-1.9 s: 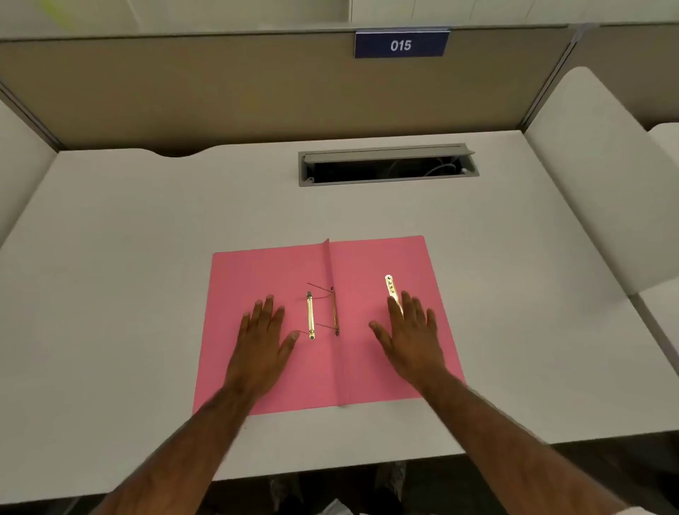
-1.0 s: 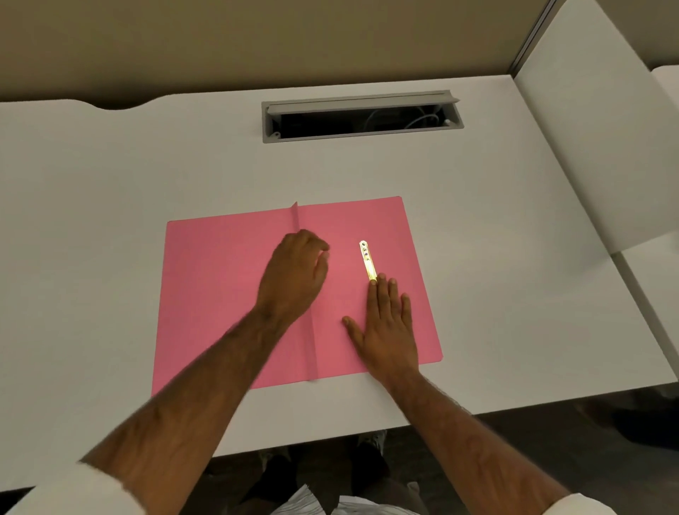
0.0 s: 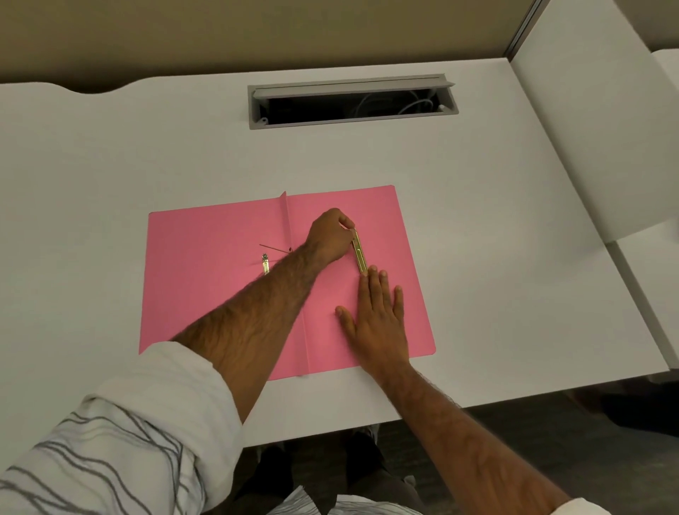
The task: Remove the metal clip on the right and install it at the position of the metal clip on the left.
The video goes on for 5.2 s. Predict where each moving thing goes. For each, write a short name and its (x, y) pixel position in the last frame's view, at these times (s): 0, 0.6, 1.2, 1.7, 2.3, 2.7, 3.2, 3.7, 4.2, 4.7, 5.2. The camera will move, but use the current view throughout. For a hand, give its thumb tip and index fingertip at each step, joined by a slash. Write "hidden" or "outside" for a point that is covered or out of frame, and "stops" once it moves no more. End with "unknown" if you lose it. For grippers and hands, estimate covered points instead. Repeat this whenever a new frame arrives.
gold metal clip bar: (360, 258) (277, 276) (242, 264) (258, 267) (264, 270) (265, 270) (272, 270) (281, 275) (295, 278) stops
left hand: (348, 233)/(350, 227) (270, 256)/(265, 250) (255, 255)/(250, 256) (270, 259)/(264, 261) (277, 261)/(271, 264) (279, 258)/(272, 263) (287, 260)/(278, 265) (292, 266)/(286, 273) (284, 267)/(287, 276) (298, 288)/(299, 269) (303, 307)/(302, 268)
right hand: (342, 305)/(367, 273) (288, 295)/(280, 290) (278, 249)/(277, 242) (275, 248)/(271, 247) (286, 257)/(278, 254) (288, 295)/(279, 288) (292, 294)/(280, 285) (296, 284)/(298, 278) (304, 291)/(307, 285) (312, 290)/(306, 288) (310, 291)/(306, 287)

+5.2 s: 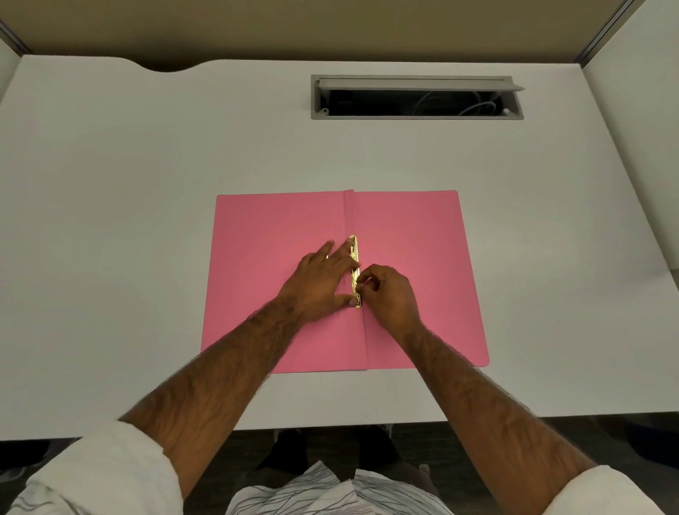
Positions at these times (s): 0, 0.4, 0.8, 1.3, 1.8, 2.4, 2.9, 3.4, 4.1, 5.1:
left hand: (355, 301)/(356, 262) (351, 294)/(356, 262) (348, 288)/(357, 262) (347, 288)/(356, 261) (349, 286)/(357, 259) (353, 292)/(357, 263) stops
right hand: (363, 286)/(359, 281) (370, 297)/(360, 293) (369, 296)/(361, 299) (366, 302)/(363, 300) (366, 327)/(359, 312) (362, 321)/(362, 315) (362, 250)/(359, 233) (362, 241)/(364, 244) (356, 235)/(353, 236) (368, 255)/(365, 243)

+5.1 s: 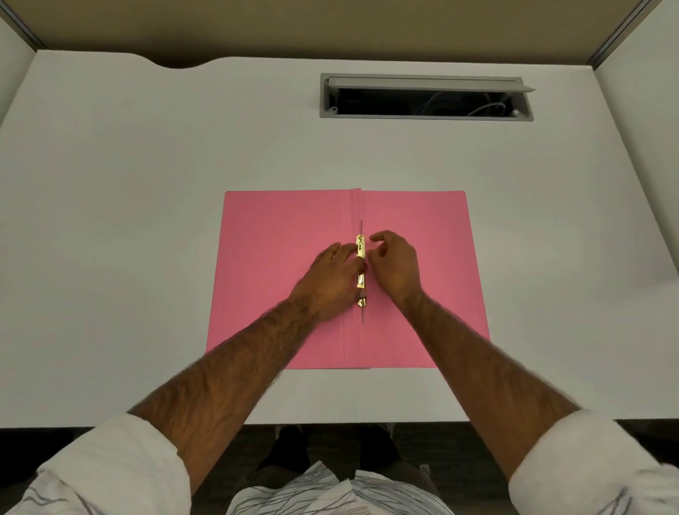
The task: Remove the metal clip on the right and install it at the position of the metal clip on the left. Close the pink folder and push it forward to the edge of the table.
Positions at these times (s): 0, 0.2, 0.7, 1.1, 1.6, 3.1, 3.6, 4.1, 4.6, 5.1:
pink folder: (355, 275) (355, 275) (355, 275) (355, 275) (355, 275) (401, 232) (416, 248) (408, 251) (400, 213) (295, 154)
left hand: (360, 289)/(363, 263) (350, 279)/(361, 260) (268, 269)/(250, 250) (257, 243)/(234, 228) (221, 188)/(219, 174) (423, 253)/(404, 219) (424, 306)/(407, 266) (378, 282)/(349, 259) (344, 226)/(341, 212) (226, 166)/(225, 139)
right hand: (374, 253)/(372, 241) (360, 294)/(364, 274) (351, 302)/(369, 267) (374, 289)/(397, 255) (372, 288)/(397, 252) (460, 219)/(430, 211) (493, 274)/(489, 262) (451, 305)/(467, 283) (429, 271)/(456, 248) (349, 189)/(355, 173)

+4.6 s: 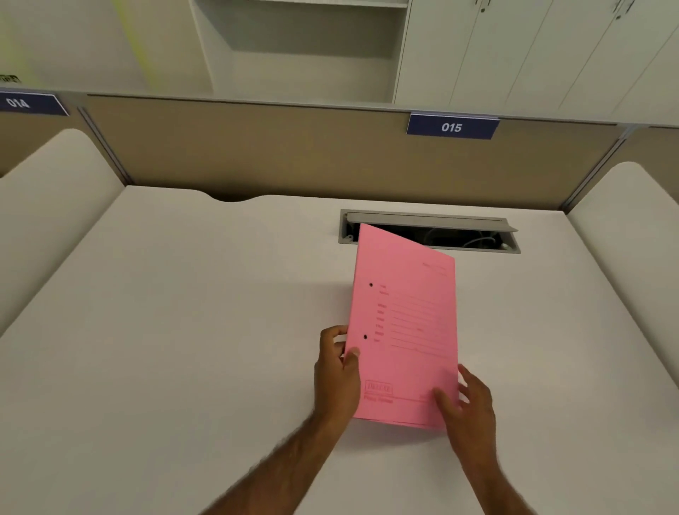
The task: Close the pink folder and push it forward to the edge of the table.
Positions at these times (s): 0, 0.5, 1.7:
pink folder: (405, 329) (315, 273) (292, 245)
left hand: (354, 345)/(352, 333) (257, 285)/(260, 263) (260, 274)/(244, 252)
right hand: (434, 392)/(459, 369) (359, 308)/(365, 293) (320, 268)/(325, 262)

